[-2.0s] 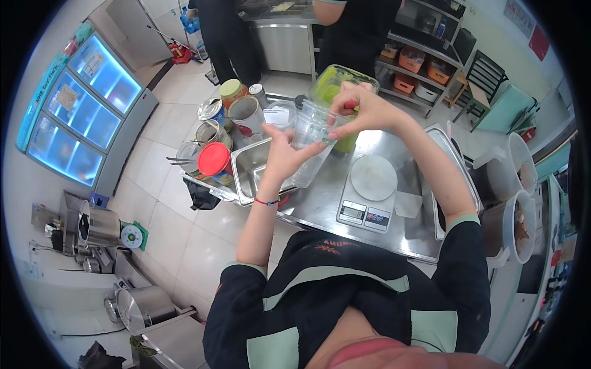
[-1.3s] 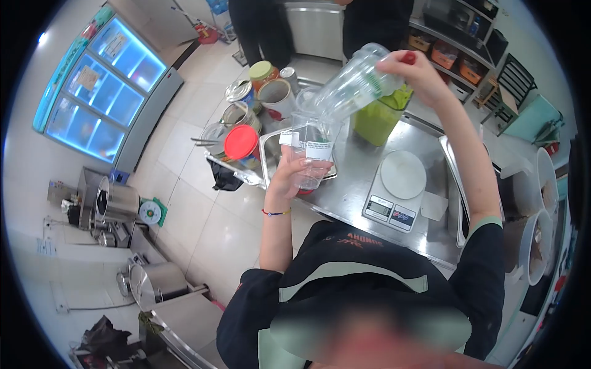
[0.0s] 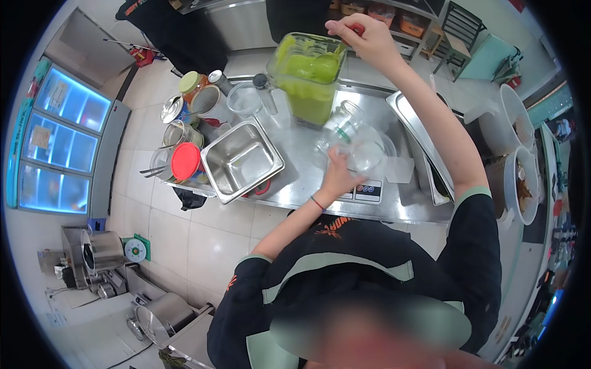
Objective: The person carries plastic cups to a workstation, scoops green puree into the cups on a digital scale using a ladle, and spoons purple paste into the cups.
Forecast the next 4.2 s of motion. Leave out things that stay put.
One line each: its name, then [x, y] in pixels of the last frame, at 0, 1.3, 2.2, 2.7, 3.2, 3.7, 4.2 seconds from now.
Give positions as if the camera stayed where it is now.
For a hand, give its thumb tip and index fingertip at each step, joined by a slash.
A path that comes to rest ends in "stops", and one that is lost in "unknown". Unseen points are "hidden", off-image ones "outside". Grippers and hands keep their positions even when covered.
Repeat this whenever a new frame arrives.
ladle with red handle: [334, 54] [322, 65] [330, 71] [332, 65] [346, 45] [393, 78] [389, 121]
clear plastic cup: [366, 155] [364, 182] [361, 135] [361, 135] [361, 135] [361, 135] [365, 132]
left hand: [372, 180]/[362, 147] [358, 201]/[357, 161] [360, 227]/[364, 204] [369, 230]/[371, 198] [371, 228]/[371, 196] [340, 203]/[319, 166] [375, 149]/[342, 113]
right hand: [328, 26]/[336, 32] [323, 46]/[335, 57] [331, 31]/[334, 55] [358, 21]/[344, 45] [383, 11]/[365, 29] [465, 51]/[442, 64] [432, 131]/[416, 132]

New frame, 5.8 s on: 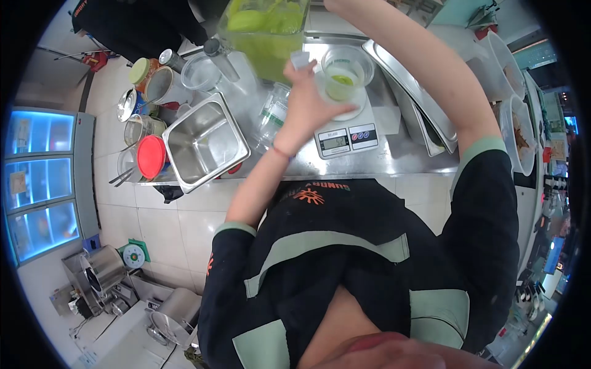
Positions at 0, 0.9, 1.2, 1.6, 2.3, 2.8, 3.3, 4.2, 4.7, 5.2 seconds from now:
ladle with red handle: [270, 11] [377, 63] [384, 53] [382, 35] outside outside outside [248, 6] [247, 6] outside
clear plastic cup: [345, 74] [345, 74] [345, 74] [345, 74] [337, 39] stops
clear plastic cup: hidden hidden hidden hidden hidden hidden hidden [222, 104] [214, 104] [328, 110]
clear plastic cup stack with green logo: [272, 114] [272, 114] [272, 114] [272, 114] [272, 114] [272, 114] [280, 109] [214, 66] [213, 37] [203, 5]
small clear plastic container: [201, 75] [201, 75] [201, 75] [201, 75] [201, 75] [195, 67] [188, 92] stops
left hand: [352, 106]/[309, 64] [240, 150]/[202, 129] [164, 153]/[125, 145] [291, 116]/[231, 64] [346, 49]/[302, 36] [205, 84]/[193, 62] [297, 139]/[281, 104] [208, 108]/[217, 78] [206, 128]/[211, 103] [324, 147]/[297, 105]
right hand: outside [417, 99]/[410, 86] [449, 49]/[427, 54] [446, 36]/[433, 40] outside outside outside [220, 68]/[227, 36] [209, 19]/[231, 9] outside

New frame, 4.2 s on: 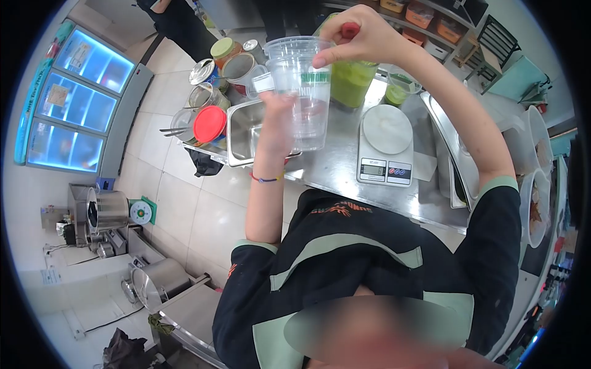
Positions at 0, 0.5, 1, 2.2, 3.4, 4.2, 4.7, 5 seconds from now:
ladle with red handle: [349, 33] [348, 33] [357, 21] [369, 43] [377, 38] [418, 114] [433, 114] [406, 39]
clear plastic cup: [303, 100] [291, 99] [379, 138] [393, 121] stops
clear plastic cup stack with green logo: [300, 69] [307, 46] [306, 14] [329, 26] [311, 161] [344, 139] [326, 144] [338, 168]
left hand: [295, 97]/[305, 79] [282, 114]/[288, 98] [367, 168]/[357, 124] [336, 53]/[284, 9] [339, 182]/[319, 150] [369, 166]/[354, 133] [354, 167]/[336, 134] [352, 184]/[340, 154]
right hand: [317, 71]/[325, 49] [319, 31]/[335, 30] outside/[348, 0] [343, 24]/[362, 26] [427, 9]/[415, 21] [427, 150]/[436, 156] [498, 116]/[483, 128] [474, 28]/[463, 40]

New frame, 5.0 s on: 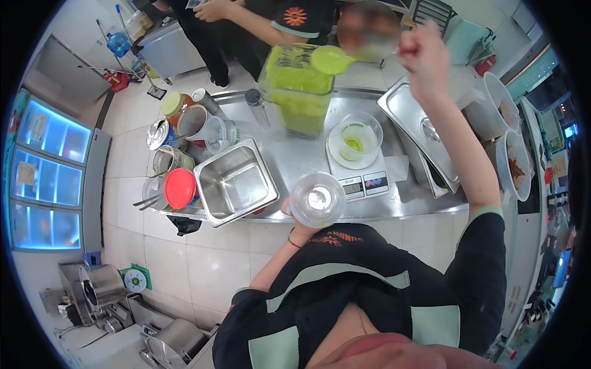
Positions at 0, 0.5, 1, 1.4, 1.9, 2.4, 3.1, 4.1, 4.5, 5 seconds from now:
ladle with red handle: [356, 57] [302, 69] [346, 49] [386, 134] [391, 126] hidden hidden hidden [318, 41] [285, 71]
clear plastic cup: [357, 137] [357, 137] [357, 137] [357, 137] [357, 137] [357, 137] [365, 135] [350, 96] stops
clear plastic cup stack with green logo: [317, 199] [324, 199] [300, 190] [320, 205] [314, 205] [312, 174] [370, 207] [293, 152] [249, 124] [222, 145]
left hand: [334, 209]/[315, 185] [332, 207]/[320, 190] [329, 199]/[302, 178] [332, 209]/[313, 186] [334, 209]/[317, 186] [331, 188]/[290, 171] [382, 162]/[380, 98] unknown
right hand: [422, 26]/[413, 43] [305, 22]/[308, 50] [417, 8]/[409, 26] [406, 181]/[412, 167] [450, 102]/[441, 119] [423, 10]/[409, 26] [485, 29]/[483, 31] unknown

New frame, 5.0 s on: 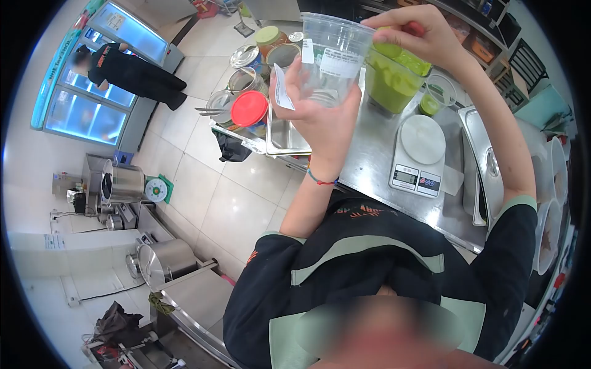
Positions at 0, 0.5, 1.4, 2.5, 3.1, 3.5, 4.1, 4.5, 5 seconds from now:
ladle with red handle: [404, 33] [417, 35] [408, 32] [402, 53] [427, 49] [483, 98] [472, 124] [453, 50] [416, 56]
clear plastic cup: [334, 51] [359, 29] [436, 123] stops
clear plastic cup stack with green logo: [331, 66] [313, 87] [266, 142] [378, 160] [371, 160] [370, 150] stops
left hand: [353, 81]/[288, 70] [319, 111]/[293, 90] [250, 180]/[293, 105] [367, 181]/[381, 142] [389, 198]/[399, 160] [370, 161]/[346, 132] [370, 150]/[351, 134] [367, 162]/[353, 156] [348, 162]/[319, 151]
right hand: [377, 33]/[371, 24] [403, 15]/[404, 18] [407, 21]/[399, 12] [389, 36]/[391, 47] [480, 24]/[470, 36] [532, 111]/[516, 122] [522, 129]/[511, 138] [521, 46]/[508, 52] [412, 12]/[410, 34]

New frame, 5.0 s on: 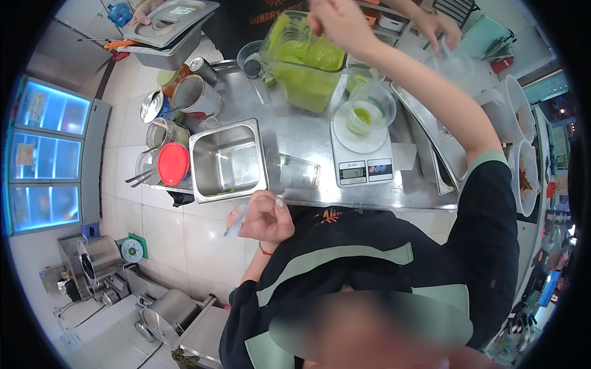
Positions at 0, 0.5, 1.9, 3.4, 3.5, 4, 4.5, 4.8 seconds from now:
ladle with red handle: [323, 48] [375, 29] [327, 40] [432, 108] [437, 111] [481, 130] [499, 140] [517, 139]
clear plastic cup: [368, 109] [368, 109] [368, 109] [343, 119] [322, 128] [343, 129] [371, 69] [381, 80]
left hand: [280, 200]/[243, 205] [273, 201]/[267, 198] [292, 187]/[264, 187] [360, 133]/[322, 106] [347, 139]/[305, 114] [360, 139]/[328, 110] [384, 83]/[342, 54] [450, 114]/[422, 65]
right hand: outside/[310, 23] [472, 1]/[457, 15] outside/[350, 7] [493, 116]/[482, 126] [496, 119]/[487, 129] [528, 149]/[522, 161] [540, 166]/[535, 177] [550, 173]/[545, 182]

